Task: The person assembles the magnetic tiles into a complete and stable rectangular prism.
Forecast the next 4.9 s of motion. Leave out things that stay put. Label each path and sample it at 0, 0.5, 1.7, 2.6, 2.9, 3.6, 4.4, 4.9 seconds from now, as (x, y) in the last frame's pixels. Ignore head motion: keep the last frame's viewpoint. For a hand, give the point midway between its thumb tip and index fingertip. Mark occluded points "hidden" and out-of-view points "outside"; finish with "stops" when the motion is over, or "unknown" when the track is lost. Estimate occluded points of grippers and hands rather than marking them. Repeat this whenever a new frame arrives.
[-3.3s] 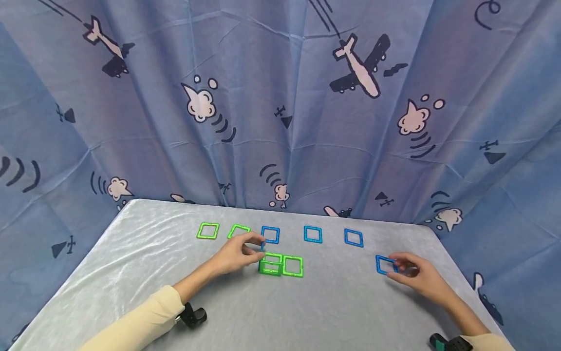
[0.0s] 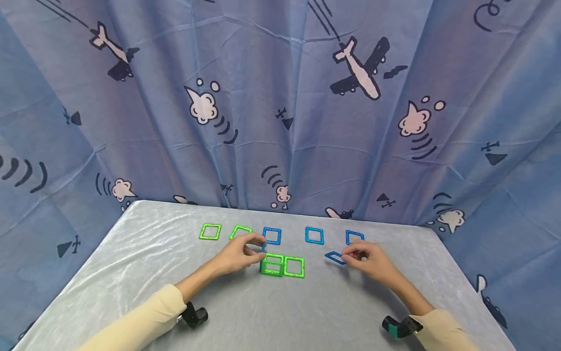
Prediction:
blue square magnetic tile: (337, 258) (325, 261) (311, 266) (299, 274) (296, 274) stops
right hand: (351, 257) (340, 257) (324, 260) (310, 266) (308, 267) (306, 267) (304, 266) (312, 256)

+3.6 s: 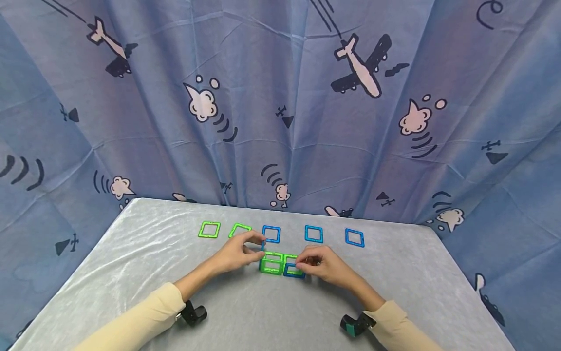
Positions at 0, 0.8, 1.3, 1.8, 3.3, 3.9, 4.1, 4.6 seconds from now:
blue square magnetic tile: (295, 270) (294, 270) (294, 270) (292, 275) (275, 283) (265, 280) (265, 280) (266, 276)
right hand: (305, 265) (304, 265) (312, 255) (308, 266) (310, 294) (301, 305) (307, 294) (308, 254)

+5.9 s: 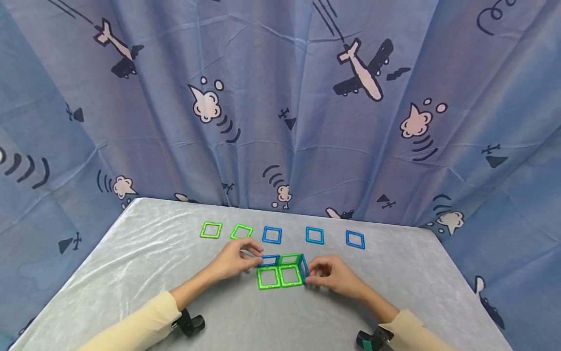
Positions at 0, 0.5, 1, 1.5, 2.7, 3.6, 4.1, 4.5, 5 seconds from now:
blue square magnetic tile: (268, 260) (275, 256) stops
left hand: (272, 256) (278, 250) (279, 249) (259, 243) (216, 234) (219, 237) (218, 236) (216, 232) (214, 222)

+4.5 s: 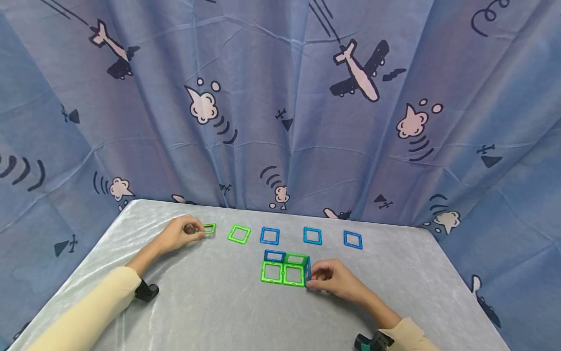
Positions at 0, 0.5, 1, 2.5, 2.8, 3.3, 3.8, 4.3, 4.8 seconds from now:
green and red square magnetic tile: (206, 229) (206, 228) (211, 238) (245, 263) (252, 267) (261, 271) (276, 278) (289, 283) (295, 281)
left hand: (213, 233) (212, 223) (217, 232) (253, 257) (260, 262) (270, 266) (286, 272) (300, 277) (306, 276)

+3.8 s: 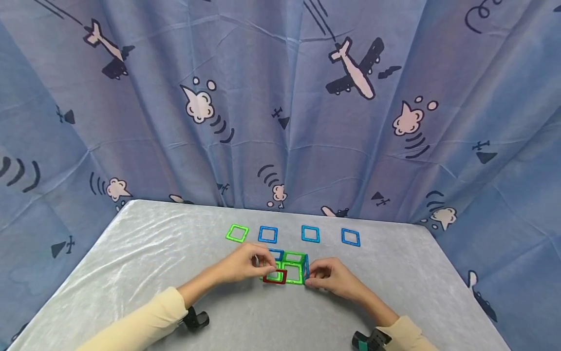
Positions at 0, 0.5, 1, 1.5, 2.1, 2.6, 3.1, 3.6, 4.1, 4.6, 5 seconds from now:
green and red square magnetic tile: (274, 276) (287, 281) (293, 279) stops
left hand: (284, 270) (298, 274) (304, 274) (302, 274) (302, 275) (299, 274) (280, 269) (244, 257) (227, 251) (229, 242) (238, 238)

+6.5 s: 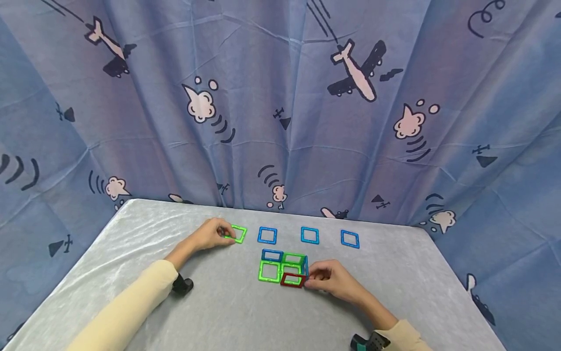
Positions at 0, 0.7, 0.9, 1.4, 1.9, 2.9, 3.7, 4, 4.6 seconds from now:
green square magnetic tile: (235, 234) (228, 230) (227, 233) (228, 243) (234, 253) (253, 271) (267, 279) stops
left hand: (245, 240) (237, 227) (236, 227) (238, 237) (243, 245) (265, 264) (280, 273) (282, 273) (275, 273)

